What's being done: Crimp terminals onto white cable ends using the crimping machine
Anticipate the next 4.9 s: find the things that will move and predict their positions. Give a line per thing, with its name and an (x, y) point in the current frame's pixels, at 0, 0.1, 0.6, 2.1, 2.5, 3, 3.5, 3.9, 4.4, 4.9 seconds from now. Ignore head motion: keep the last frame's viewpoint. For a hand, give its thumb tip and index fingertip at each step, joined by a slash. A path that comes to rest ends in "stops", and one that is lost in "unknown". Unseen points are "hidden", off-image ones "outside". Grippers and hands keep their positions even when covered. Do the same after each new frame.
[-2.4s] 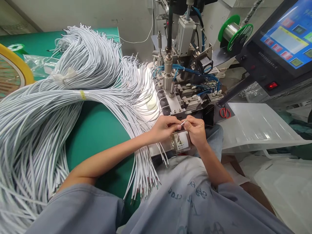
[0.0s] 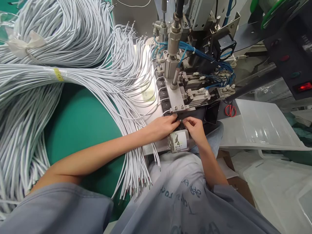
white cable: (180, 121) (180, 121) (181, 121) (175, 122) (174, 122) (171, 113) hidden hidden hidden hidden
white cable: (156, 155) (156, 155) (156, 155) (156, 155) (156, 155) (158, 152) (183, 148) (185, 131) (183, 127) (184, 125)
left hand: (173, 124)/(176, 123) (173, 125)/(176, 123) (172, 124)/(177, 122) (164, 125)/(163, 129) (162, 124)/(163, 127) (160, 121)/(162, 122) (189, 143)/(192, 136) (185, 131)/(188, 127) (180, 126)/(183, 130) (179, 124)/(183, 126)
right hand: (182, 120)/(183, 124) (182, 121)/(183, 124) (183, 121)/(183, 124) (184, 116)/(184, 123) (190, 116)/(189, 123) (158, 154)/(157, 149) (160, 143)/(156, 140) (183, 132)/(184, 131) (183, 128)/(184, 126) (184, 123)/(182, 126)

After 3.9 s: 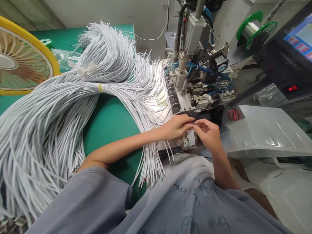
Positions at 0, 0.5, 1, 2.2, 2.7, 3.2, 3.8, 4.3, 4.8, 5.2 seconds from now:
white cable: (193, 124) (191, 120) (192, 119) (190, 117) (189, 117) (191, 118) (190, 121) stops
left hand: (193, 126)/(195, 124) (189, 121)/(191, 124) (189, 119)/(191, 122) (186, 118)/(186, 121) (187, 117)/(186, 120) (188, 121)/(187, 121) (180, 123)/(186, 121) (182, 123)/(185, 122) stops
right hand: (192, 127)/(192, 127) (192, 122)/(192, 121) (193, 119)/(190, 122) (190, 117)/(188, 118) (191, 117)/(190, 123) (195, 118)/(191, 120) (191, 120)/(191, 123) stops

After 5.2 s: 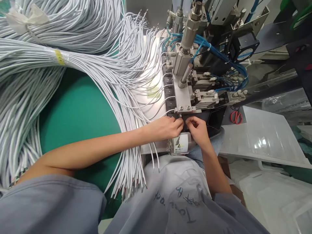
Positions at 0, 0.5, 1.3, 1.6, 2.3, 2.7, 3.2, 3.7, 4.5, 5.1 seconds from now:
white cable: (157, 157) (157, 157) (157, 157) (157, 157) (185, 143) (195, 138) (192, 136) (191, 137) (186, 124) (184, 122)
left hand: (177, 125)/(179, 124) (177, 126)/(178, 126) (166, 126)/(165, 131) (164, 126)/(164, 131) (191, 146)/(193, 138) (187, 134)/(189, 135) (188, 136)/(187, 137) (190, 137)/(185, 139) (175, 126)/(174, 128) (174, 126)/(179, 123)
right hand: (186, 121)/(186, 124) (186, 120)/(184, 122) (188, 120)/(188, 126) (191, 118)/(191, 125) (183, 148)/(184, 147) (198, 138)/(194, 133) (194, 133)/(190, 134) (192, 132)/(187, 133) (192, 123)/(187, 125) (186, 123)/(187, 127)

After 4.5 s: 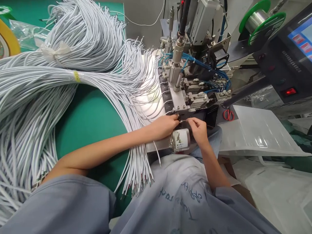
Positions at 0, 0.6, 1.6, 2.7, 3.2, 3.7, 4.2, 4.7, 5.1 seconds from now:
white cable: (157, 153) (157, 153) (157, 153) (186, 123) (185, 122) (183, 120) stops
left hand: (174, 124)/(173, 127) (174, 125)/(177, 123) (167, 125)/(166, 129) (184, 121)/(185, 124) (182, 122)/(183, 125) (184, 123)/(183, 125) (182, 121)/(182, 125) (180, 119)/(176, 123) (182, 123)/(180, 128)

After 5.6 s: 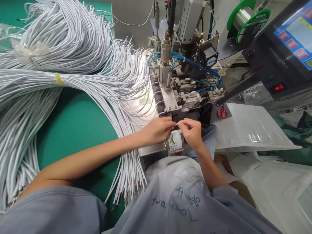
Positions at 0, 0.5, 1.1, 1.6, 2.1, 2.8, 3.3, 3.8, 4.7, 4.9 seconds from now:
white cable: (176, 124) (175, 121) (176, 121) (175, 121) (171, 123) (165, 114) hidden hidden hidden hidden
white cable: hidden hidden hidden hidden hidden hidden (180, 145) (180, 138) (177, 120) (175, 119)
left hand: (170, 126)/(173, 128) (169, 124)/(169, 124) (168, 125)/(172, 123) (168, 125)/(172, 123) (161, 128)/(159, 131) (156, 119)/(158, 120) (180, 140)/(172, 143) (182, 139)/(184, 135) (174, 123)/(178, 127) (174, 123)/(176, 125)
right hand: (179, 123)/(180, 131) (178, 121)/(178, 123) (177, 121)/(177, 124) (175, 119)/(177, 124) (180, 119)/(181, 124) (149, 164)/(150, 169) unknown

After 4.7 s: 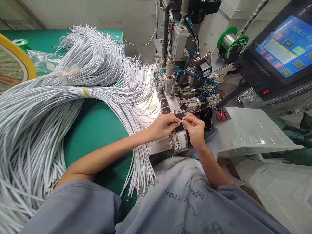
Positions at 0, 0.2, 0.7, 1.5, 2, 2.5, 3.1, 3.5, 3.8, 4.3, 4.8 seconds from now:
white cable: (181, 121) (179, 120) (180, 122) (180, 124) (179, 123) (180, 124) (179, 124) (177, 124) (175, 124) (170, 120) hidden
white cable: hidden hidden hidden hidden hidden hidden hidden hidden hidden (151, 159) (184, 131)
left hand: (179, 123)/(182, 126) (178, 123)/(180, 126) (182, 125)/(177, 127) (179, 126)/(179, 128) (171, 126)/(174, 128) (171, 128)/(176, 125) (173, 128)/(175, 127) (171, 129)/(171, 129) (164, 127)/(166, 130) (162, 122)/(164, 124) (185, 133)/(187, 129)
right hand: (182, 120)/(181, 121) (182, 120)/(179, 120) (182, 121)/(180, 123) (182, 122)/(180, 125) (181, 122)/(181, 124) (180, 123)/(181, 125) (180, 121)/(181, 124) (178, 121)/(183, 125) (187, 118)/(188, 123) (150, 165)/(149, 158) (181, 134)/(182, 133)

